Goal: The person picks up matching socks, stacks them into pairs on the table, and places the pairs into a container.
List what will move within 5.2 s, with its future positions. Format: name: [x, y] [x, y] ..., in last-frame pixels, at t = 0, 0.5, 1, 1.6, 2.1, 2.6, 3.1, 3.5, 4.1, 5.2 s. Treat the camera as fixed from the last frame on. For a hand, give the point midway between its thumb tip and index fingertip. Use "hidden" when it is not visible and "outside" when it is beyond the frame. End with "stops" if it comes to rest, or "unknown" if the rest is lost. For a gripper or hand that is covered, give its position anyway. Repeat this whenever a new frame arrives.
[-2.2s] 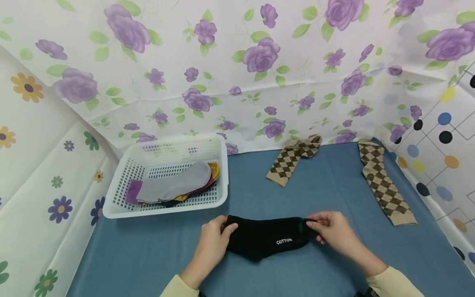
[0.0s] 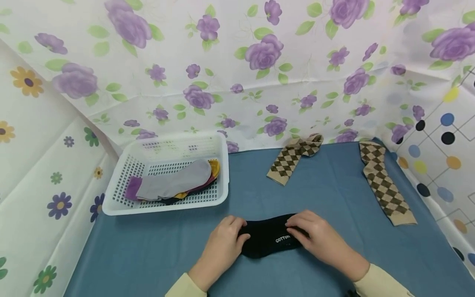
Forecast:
black cotton sock: [267, 236] [267, 236] [268, 235] [269, 235] [269, 235] [268, 236] [268, 238] [267, 239] [255, 218] [179, 178]
left hand: [244, 228] [246, 230] [245, 230] [249, 240] [247, 237] [231, 223] [231, 227] [232, 228] [218, 209] [141, 170]
right hand: [284, 227] [285, 228] [289, 225] [289, 228] [289, 227] [295, 217] [295, 222] [295, 224] [285, 208] [212, 165]

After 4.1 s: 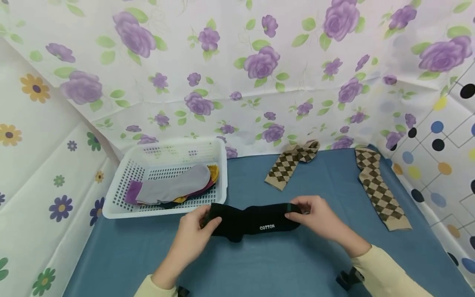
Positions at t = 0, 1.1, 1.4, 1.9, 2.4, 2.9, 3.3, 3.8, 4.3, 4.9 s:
black cotton sock: [252, 220] [178, 181] [173, 178] [172, 180] stops
left hand: [216, 212] [142, 173] [140, 171] [142, 174] [143, 177] [143, 182] [144, 180] [165, 168] [218, 194] [249, 226]
right hand: [282, 211] [211, 168] [205, 163] [201, 167] [201, 165] [205, 171] [204, 171] [223, 167] [270, 178] [272, 181]

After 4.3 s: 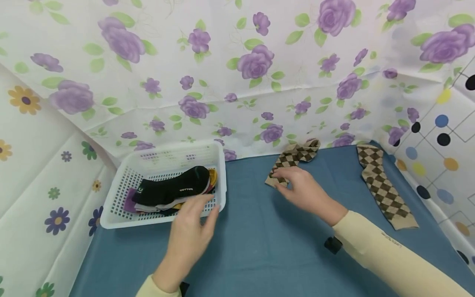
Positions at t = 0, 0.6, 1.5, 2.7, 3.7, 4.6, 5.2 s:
brown argyle sock: [292, 158] [292, 158] [288, 167] [260, 202] [250, 215] [261, 209] [267, 233]
left hand: [215, 200] [249, 231] [243, 229] [255, 216] [210, 189] [200, 206] [210, 225]
right hand: [268, 180] [272, 183] [272, 196] [254, 218] [275, 220] [311, 194] [310, 209]

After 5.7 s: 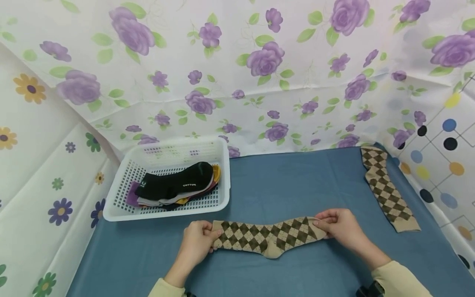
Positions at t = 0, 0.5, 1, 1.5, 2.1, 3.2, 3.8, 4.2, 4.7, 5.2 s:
brown argyle sock: [269, 238] [270, 244] [270, 245] [270, 245] [271, 244] [268, 248] stops
brown argyle sock: [386, 188] [386, 188] [386, 188] [386, 188] [386, 188] [379, 181] [377, 185] [361, 187] [334, 203] [310, 214]
left hand: [217, 230] [217, 232] [233, 236] [235, 240] [234, 242] [231, 242] [227, 240] [227, 240] [228, 237] [243, 219]
right hand: [309, 218] [310, 221] [294, 229] [298, 231] [307, 231] [368, 199] [373, 207] [354, 203] [326, 195] [308, 194]

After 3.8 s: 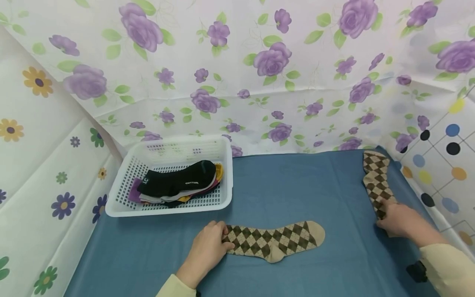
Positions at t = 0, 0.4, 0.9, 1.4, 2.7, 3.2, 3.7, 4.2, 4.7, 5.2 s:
brown argyle sock: [379, 187] [364, 189] [338, 204] [316, 215] [277, 204] [277, 213] [278, 223] [264, 203] [278, 231] [276, 241]
left hand: [229, 239] [229, 239] [229, 236] [246, 219] [257, 196] [241, 190] [219, 188] [202, 190] [215, 219] [219, 231]
right hand: [374, 210] [356, 206] [329, 197] [312, 194] [274, 202] [285, 210] [310, 223] [317, 202] [318, 210] [313, 227]

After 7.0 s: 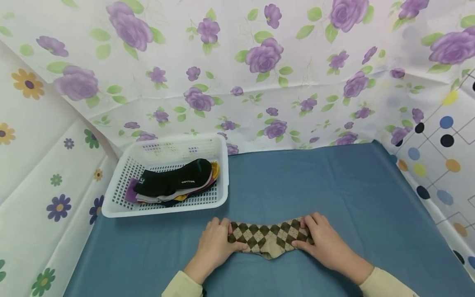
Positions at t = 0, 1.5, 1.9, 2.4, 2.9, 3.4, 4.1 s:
brown argyle sock: [269, 238] [269, 239] [268, 239] [268, 239] [269, 240] [266, 235] [232, 204]
left hand: [237, 238] [216, 223] [219, 225] [221, 229] [218, 225] [211, 227] [177, 193]
right hand: [294, 235] [304, 215] [301, 218] [302, 224] [306, 227] [307, 223] [282, 195]

